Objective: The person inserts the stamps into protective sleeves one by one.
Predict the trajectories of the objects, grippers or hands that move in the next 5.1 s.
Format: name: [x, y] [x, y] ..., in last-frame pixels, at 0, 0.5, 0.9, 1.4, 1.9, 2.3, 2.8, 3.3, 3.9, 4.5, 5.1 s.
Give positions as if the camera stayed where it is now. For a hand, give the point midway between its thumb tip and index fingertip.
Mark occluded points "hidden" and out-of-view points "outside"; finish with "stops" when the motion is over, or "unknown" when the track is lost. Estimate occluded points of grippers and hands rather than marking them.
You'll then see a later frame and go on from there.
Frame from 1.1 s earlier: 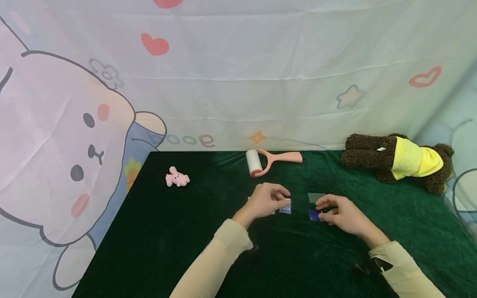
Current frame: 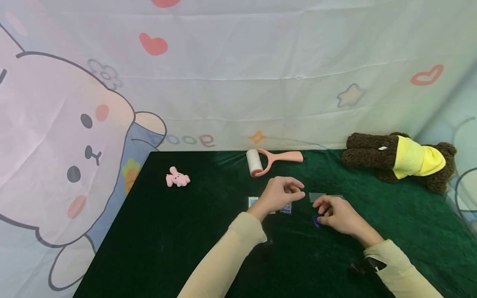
dark blue stamp: [317, 219] [323, 218] [325, 217] [325, 215] [325, 211] [325, 207] [323, 204] [317, 202] [306, 198] [298, 194] [294, 195]
clear plastic sleeve: [317, 197] [317, 197] [319, 198] [316, 197] [317, 193] [318, 185] [306, 188] [296, 195] [285, 197] [282, 199] [283, 200]
left hand: [297, 188] [306, 189] [311, 190] [308, 190] [309, 191] [307, 188] [297, 190] [288, 192] [277, 194] [275, 197] [275, 198]
right hand: [309, 209] [313, 209] [318, 205] [318, 203] [318, 202] [318, 199] [315, 196] [310, 196] [302, 192] [296, 190] [292, 191]

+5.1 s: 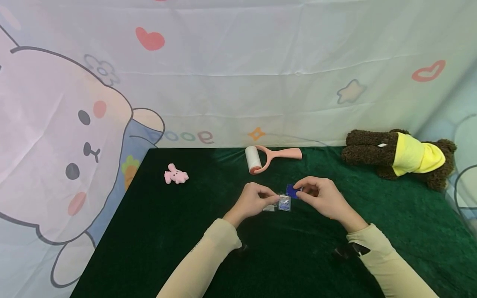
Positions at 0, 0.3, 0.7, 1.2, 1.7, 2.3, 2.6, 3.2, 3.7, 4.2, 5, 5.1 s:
left hand: [274, 195] [274, 194] [276, 196] [277, 197] [278, 194] [279, 193] [282, 196] [282, 195] [285, 196] [286, 195] stops

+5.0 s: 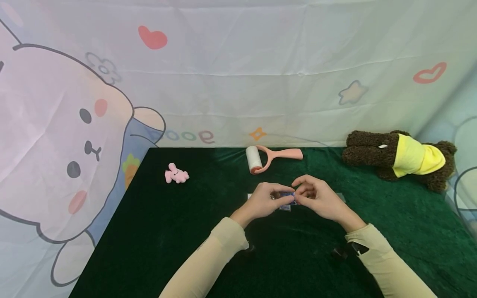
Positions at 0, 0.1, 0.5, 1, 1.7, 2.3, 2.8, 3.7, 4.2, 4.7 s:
dark blue stamp: [288, 198] [290, 200] [291, 203] [295, 202] [298, 196] [301, 199] [301, 201] stops
clear plastic sleeve: [286, 198] [288, 200] [290, 203] [295, 203] [298, 197] [300, 200] [301, 202] stops
left hand: [289, 193] [288, 192] [286, 194] [287, 194] [290, 190] [292, 192] [292, 192] [288, 190] [297, 189] [307, 189]
right hand: [289, 188] [289, 188] [289, 188] [293, 186] [304, 185] [306, 185] [307, 185] [314, 189] [325, 199] [332, 203]

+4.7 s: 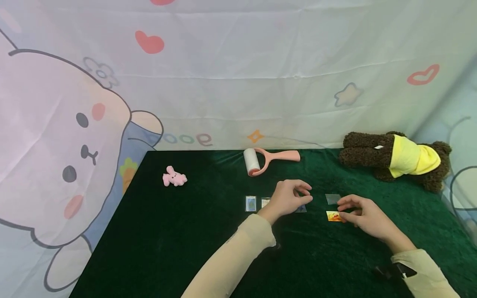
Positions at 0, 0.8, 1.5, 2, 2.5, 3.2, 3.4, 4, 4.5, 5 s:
yellow and orange stamp: [334, 216] [335, 217] [335, 217] [336, 218] [335, 213] [333, 207] [330, 203] [323, 197] [312, 191] [303, 191]
clear plastic sleeve: [333, 199] [333, 199] [332, 198] [331, 197] [329, 194] [315, 188] [309, 188] [298, 189] [291, 193] [290, 197]
left hand: [305, 190] [321, 191] [323, 189] [321, 189] [321, 188] [308, 183] [304, 183] [293, 184] [286, 187] [285, 191]
right hand: [330, 204] [330, 209] [329, 210] [329, 210] [329, 207] [326, 197] [324, 194] [318, 190] [308, 187] [302, 187]

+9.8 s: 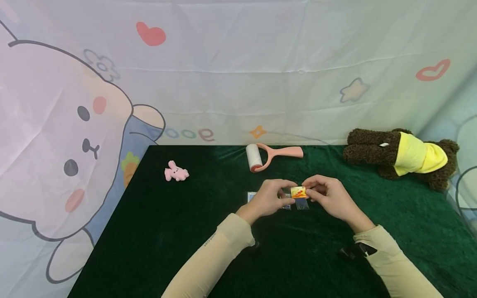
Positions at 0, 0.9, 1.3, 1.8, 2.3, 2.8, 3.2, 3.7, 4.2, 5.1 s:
yellow and orange stamp: [299, 192] [299, 193] [299, 192] [300, 192] [298, 191] [297, 191] [298, 193] [300, 195] [301, 193] [309, 195]
clear plastic sleeve: [293, 193] [293, 193] [293, 192] [294, 192] [295, 191] [296, 191] [297, 193] [299, 195] [300, 194] [309, 195]
right hand: [299, 186] [298, 186] [299, 186] [300, 186] [298, 185] [298, 185] [299, 186] [299, 187] [300, 186] [311, 183]

